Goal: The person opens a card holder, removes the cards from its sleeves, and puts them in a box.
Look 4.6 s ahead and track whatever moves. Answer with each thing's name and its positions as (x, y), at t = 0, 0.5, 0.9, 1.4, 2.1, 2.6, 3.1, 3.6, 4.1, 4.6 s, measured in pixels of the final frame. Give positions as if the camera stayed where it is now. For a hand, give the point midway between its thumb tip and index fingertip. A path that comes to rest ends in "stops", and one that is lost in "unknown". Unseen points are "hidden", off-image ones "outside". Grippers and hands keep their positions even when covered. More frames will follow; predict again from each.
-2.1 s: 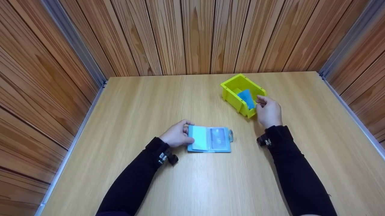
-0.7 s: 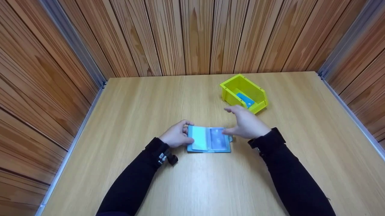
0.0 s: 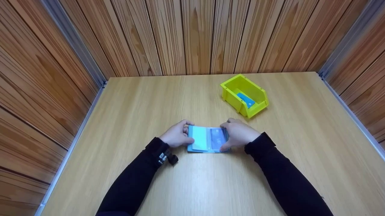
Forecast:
dark blue card: (218, 139) (218, 138) (218, 138) (216, 138) (202, 138) stops
right hand: (223, 138) (222, 138) (222, 138) (219, 132) (204, 147) (206, 136) (208, 131) (208, 129) (209, 131) (210, 134)

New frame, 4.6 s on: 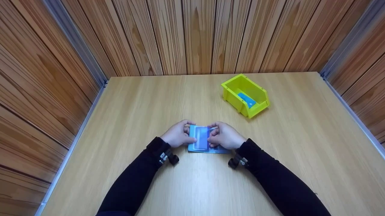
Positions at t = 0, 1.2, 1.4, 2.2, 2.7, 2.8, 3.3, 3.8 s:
dark blue card: (203, 138) (221, 121) (232, 108) (258, 96) (252, 98) (251, 98) (247, 99) (247, 99)
right hand: (210, 134) (230, 115) (243, 105) (267, 97) (261, 98) (261, 98) (262, 97) (253, 92)

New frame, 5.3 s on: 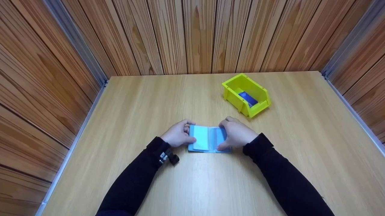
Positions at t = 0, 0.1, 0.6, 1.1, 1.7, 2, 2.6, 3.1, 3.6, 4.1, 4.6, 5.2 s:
teal card: (220, 139) (220, 139) (220, 139) (219, 138) (210, 137) (202, 138) (202, 138) (202, 138) (204, 139) (205, 139) (214, 135) (219, 125)
right hand: (221, 138) (220, 138) (221, 138) (219, 134) (209, 131) (205, 147) (213, 128) (209, 131) (210, 130) (212, 134) (218, 130) (223, 119)

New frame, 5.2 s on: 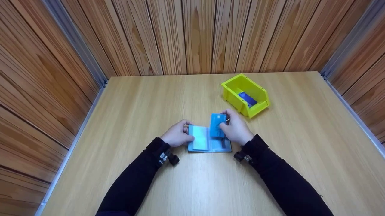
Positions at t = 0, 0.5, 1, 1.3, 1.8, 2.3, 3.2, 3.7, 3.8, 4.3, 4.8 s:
teal card: (218, 125) (245, 98) (259, 97) (253, 98) (250, 101) stops
teal card: (219, 143) (219, 143) (219, 143) (219, 143) (219, 143) (219, 143) (219, 143) (218, 138) (218, 138) (218, 137) (210, 139)
right hand: (223, 119) (252, 95) (268, 93) (263, 95) (264, 96) (248, 94) (219, 138) (219, 138) (219, 138) (217, 131) (209, 128)

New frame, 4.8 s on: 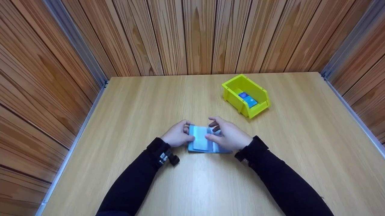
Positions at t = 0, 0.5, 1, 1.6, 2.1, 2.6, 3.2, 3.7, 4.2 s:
teal card: (210, 139) (205, 139) (205, 139) (205, 139) (206, 139) (210, 138) (220, 124) (246, 100) (264, 93)
right hand: (209, 128) (204, 148) (216, 121) (211, 130) (213, 130) (217, 132) (224, 117) (254, 95) (273, 91)

